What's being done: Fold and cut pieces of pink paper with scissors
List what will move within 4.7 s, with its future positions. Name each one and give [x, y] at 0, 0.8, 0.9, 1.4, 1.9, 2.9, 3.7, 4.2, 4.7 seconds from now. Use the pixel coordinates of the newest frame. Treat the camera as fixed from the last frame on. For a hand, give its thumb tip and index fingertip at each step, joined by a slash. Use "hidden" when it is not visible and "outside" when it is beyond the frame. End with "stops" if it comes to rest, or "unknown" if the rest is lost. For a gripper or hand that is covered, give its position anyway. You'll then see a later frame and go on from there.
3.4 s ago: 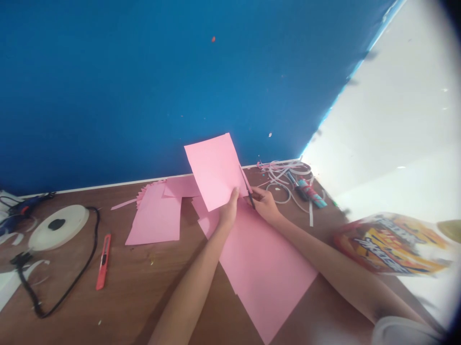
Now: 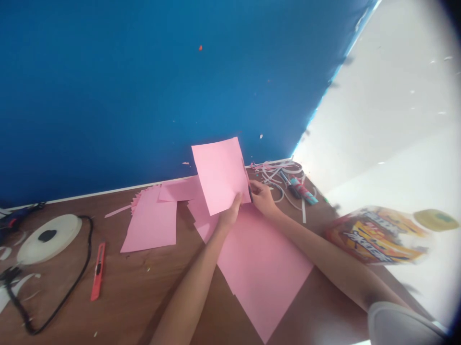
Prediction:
small pink paper sheet: [220, 175] [222, 185] [220, 192] [220, 208] [220, 211] [222, 214] stops
black-handled scissors: [249, 190] [245, 192] [242, 196] [246, 202] stops
left hand: [241, 193]/[240, 192] [203, 200]/[208, 204] [201, 181]/[202, 176] [212, 180]/[212, 175] [214, 182]/[210, 181] [218, 182]/[216, 180] [222, 184]/[219, 179] [221, 183]/[220, 176] [220, 183]/[216, 185]
right hand: [244, 191]/[241, 182] [241, 199]/[235, 191] [241, 202]/[234, 195] [241, 209]/[236, 204] [241, 210]/[237, 207] [238, 206]/[233, 204] stops

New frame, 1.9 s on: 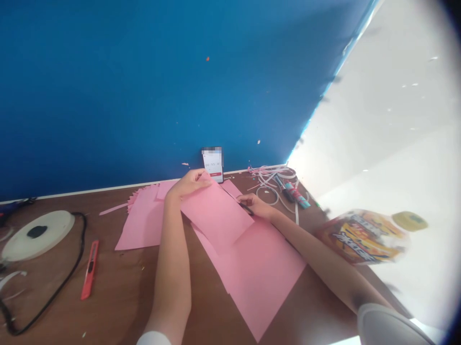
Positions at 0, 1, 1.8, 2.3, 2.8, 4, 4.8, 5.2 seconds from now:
small pink paper sheet: [218, 211] [219, 214] [219, 214] [220, 216] [220, 215] [221, 218] stops
left hand: [213, 182]/[209, 181] [217, 183]/[215, 181] [221, 184]/[218, 180] [220, 183]/[218, 177] [219, 184]/[215, 185] [223, 181]/[218, 189] [226, 188]/[221, 194] [227, 185]/[221, 192]

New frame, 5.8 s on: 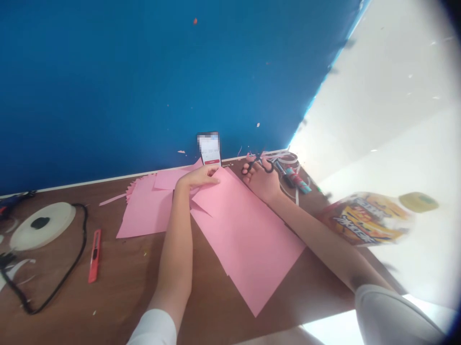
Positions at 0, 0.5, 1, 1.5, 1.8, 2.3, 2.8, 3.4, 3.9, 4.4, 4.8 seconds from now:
small pink paper sheet: [220, 195] [219, 201] [223, 196] [226, 194] [211, 197] [217, 203] [222, 210] [228, 211] [236, 223] stops
black-handled scissors: [257, 162] [248, 172] [242, 178] [249, 168] [251, 171] [245, 172] [237, 179] [238, 184] stops
left hand: [221, 183]/[226, 176] [215, 178]/[219, 174] [214, 176]/[220, 171] [209, 179]/[215, 175] [186, 168]/[189, 171] [200, 174]/[210, 175] [212, 189]/[214, 190] [211, 194]/[213, 189] [214, 201]/[218, 195] [215, 199]/[223, 193] [214, 197]/[217, 196]
right hand: [263, 159]/[250, 161] [242, 177]/[244, 170] [239, 186]/[239, 177] [244, 179]/[242, 172] [246, 171]/[250, 167] [243, 178]/[249, 167] [240, 185]/[245, 174] [249, 192]/[244, 192] [261, 185]/[258, 185] [251, 186]/[248, 185] [245, 188]/[247, 186]

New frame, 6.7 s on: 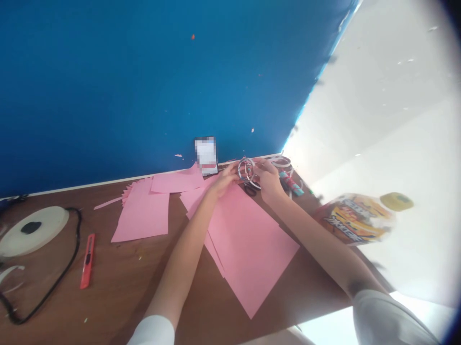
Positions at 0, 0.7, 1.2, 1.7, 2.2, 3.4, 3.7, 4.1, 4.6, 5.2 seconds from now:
curled white tape strip: [247, 172] [258, 164] [244, 167] [243, 167] [231, 178] stops
left hand: [242, 177]/[243, 161] [235, 179]/[237, 162] [229, 164]/[229, 155] [226, 164]/[229, 152] [234, 171]/[236, 178] [228, 175]/[229, 174] [226, 178]/[230, 176] [226, 175]/[227, 174] [232, 179]/[236, 176] [227, 176]/[229, 175]
right hand: [252, 165]/[253, 163] [265, 159]/[268, 157] [253, 164]/[252, 163] [250, 168]/[250, 167] [235, 178]/[231, 170] [234, 180]/[232, 177] [235, 180]/[232, 176] [236, 179]/[233, 174] [236, 179]/[235, 179] [233, 181]/[240, 177]

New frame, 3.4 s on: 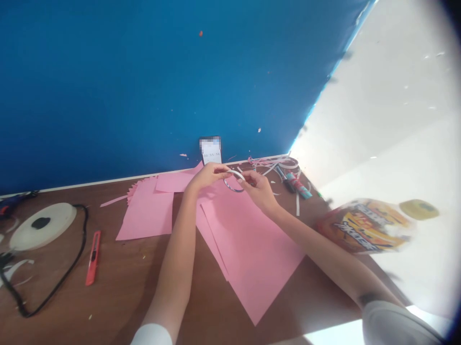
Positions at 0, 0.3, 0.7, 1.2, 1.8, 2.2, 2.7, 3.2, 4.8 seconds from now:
curled white tape strip: [235, 179] [233, 180] [235, 180] [236, 182] [234, 182] [237, 181] [243, 178] [244, 179] [247, 180]
left hand: [233, 176]/[234, 175] [232, 179]/[236, 177] [231, 176]/[232, 175] [238, 180]/[241, 177] [232, 177]/[234, 176] [233, 175]/[235, 172] [242, 180]/[243, 176] [235, 173]/[237, 175] [222, 207]/[220, 198]
right hand: [240, 181]/[238, 178] [241, 181]/[237, 177] [242, 180]/[239, 174] [242, 180]/[240, 180] [239, 182]/[245, 178] [239, 181]/[237, 189] [239, 184]/[236, 190] [244, 182]/[242, 179] [250, 175]/[251, 172]

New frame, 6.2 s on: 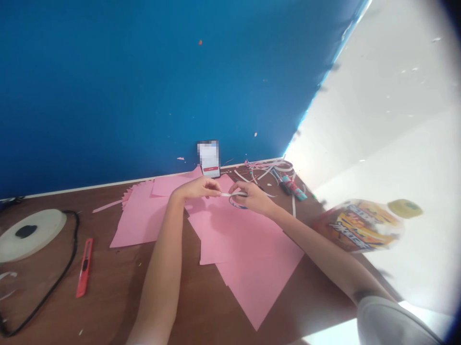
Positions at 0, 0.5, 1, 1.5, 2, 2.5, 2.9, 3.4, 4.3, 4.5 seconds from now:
curled white tape strip: [235, 196] [225, 201] [227, 205] [233, 208] [232, 209] [232, 209] [232, 210] [232, 210] [231, 208] [231, 206]
left hand: [222, 195]/[221, 197] [209, 202]/[211, 199] [203, 211]/[203, 203] [204, 213]/[205, 205] [202, 215]/[202, 208] [202, 217]/[202, 212] [203, 216]/[202, 212] [202, 217]/[202, 212] [204, 215]/[202, 210] [204, 213]/[202, 209]
right hand: [236, 199]/[232, 196] [239, 198]/[239, 202] [254, 199]/[253, 201] [268, 203]/[264, 201] [269, 205]/[263, 200] [267, 205]/[263, 203] stops

